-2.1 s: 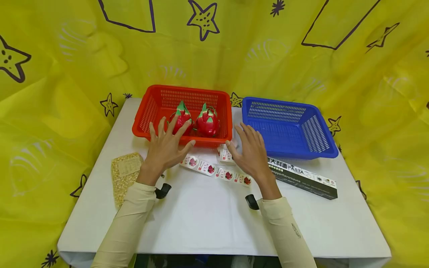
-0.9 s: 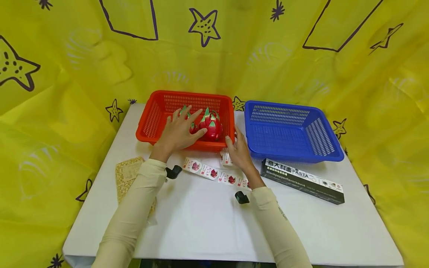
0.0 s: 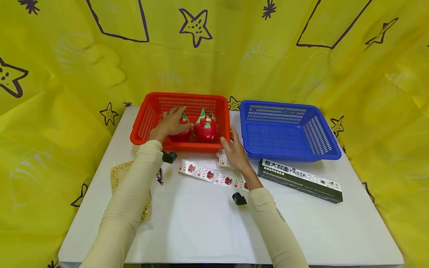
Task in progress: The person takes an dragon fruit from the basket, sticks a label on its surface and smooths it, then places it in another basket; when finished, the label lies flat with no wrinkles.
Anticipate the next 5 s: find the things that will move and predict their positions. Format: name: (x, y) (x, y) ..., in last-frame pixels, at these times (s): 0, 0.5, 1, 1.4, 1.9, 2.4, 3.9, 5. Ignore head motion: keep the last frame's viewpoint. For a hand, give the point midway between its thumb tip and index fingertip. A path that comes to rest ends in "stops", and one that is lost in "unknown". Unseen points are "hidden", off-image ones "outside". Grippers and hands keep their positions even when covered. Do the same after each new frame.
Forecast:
red dragon fruit with green tips: (182, 127) (181, 124) (181, 126) (181, 123) (181, 119) (181, 130) (190, 175) (186, 177)
white sticker label with dragon fruit picture: (225, 180) (225, 180) (225, 180) (225, 180) (225, 180) (225, 180) (223, 173) (223, 170)
left hand: (192, 115) (191, 121) (190, 124) (190, 118) (191, 113) (191, 129) (202, 173) (191, 173)
right hand: (229, 131) (229, 131) (230, 131) (229, 131) (229, 131) (229, 129) (222, 170) (227, 166)

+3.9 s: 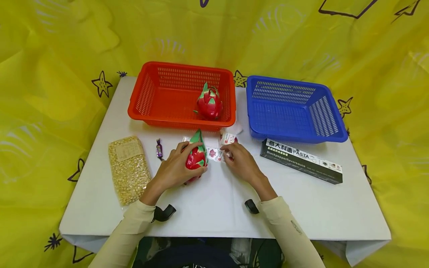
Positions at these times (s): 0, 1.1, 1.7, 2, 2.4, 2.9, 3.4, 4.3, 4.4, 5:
white sticker label with dragon fruit picture: (227, 156) (227, 152) (228, 148) (201, 163) (186, 170) (186, 169) (188, 168) (189, 164) stops
left hand: (206, 156) (196, 155) (190, 152) (190, 149) (188, 150) (191, 152) (192, 150) (191, 153) (191, 152) (194, 150)
right hand: (227, 152) (232, 149) (234, 141) (207, 153) (193, 161) (194, 151) (196, 147) (191, 157) stops

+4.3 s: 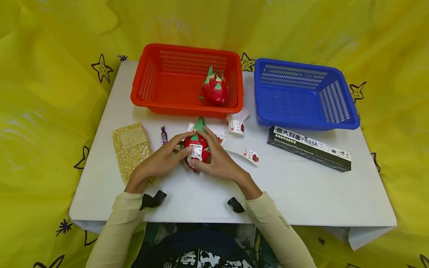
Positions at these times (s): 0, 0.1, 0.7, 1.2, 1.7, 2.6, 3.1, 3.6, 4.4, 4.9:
red dragon fruit with green tips: (198, 148) (197, 148) (197, 148) (198, 148) (196, 148) (201, 145) (207, 145) (225, 144) (275, 135) (291, 99)
white sticker label with dragon fruit picture: (195, 154) (195, 154) (195, 154) (195, 155) (195, 154) (201, 156) (212, 157) (234, 155) (288, 143) (303, 103)
left hand: (197, 143) (197, 142) (200, 139) (196, 140) (196, 140) (197, 137) (205, 137) (208, 133) (246, 127) (261, 120)
right hand: (197, 146) (196, 146) (197, 145) (197, 146) (195, 145) (202, 145) (206, 144) (227, 143) (279, 132) (297, 91)

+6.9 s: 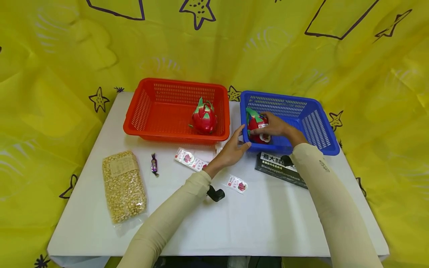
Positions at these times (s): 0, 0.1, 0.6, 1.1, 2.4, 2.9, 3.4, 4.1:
left hand: (251, 133) (251, 133) (250, 133) (227, 133) (206, 112) (207, 109) (210, 111) (208, 103)
right hand: (260, 122) (260, 122) (266, 116) (261, 112) (229, 122) stops

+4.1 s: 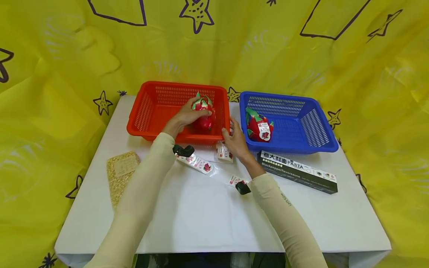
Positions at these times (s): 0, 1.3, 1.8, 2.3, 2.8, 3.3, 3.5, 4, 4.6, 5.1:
red dragon fruit with green tips: (203, 113) (201, 181) (196, 172) (199, 169) stops
left hand: (208, 104) (208, 175) (201, 163) (203, 159) (203, 162) stops
right hand: (229, 122) (229, 121) (229, 121) (230, 130) (236, 172) (238, 176) (235, 175) (236, 175) stops

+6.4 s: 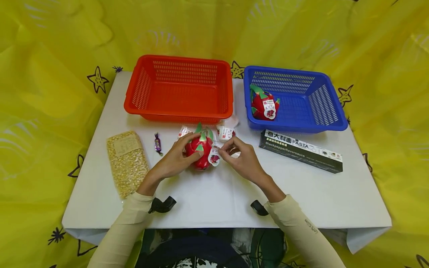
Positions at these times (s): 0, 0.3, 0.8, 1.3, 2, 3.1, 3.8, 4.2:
left hand: (204, 144) (206, 144) (209, 149) (211, 154) (210, 151) (208, 148) (209, 146) (200, 137)
right hand: (224, 152) (218, 152) (216, 145) (214, 153) stops

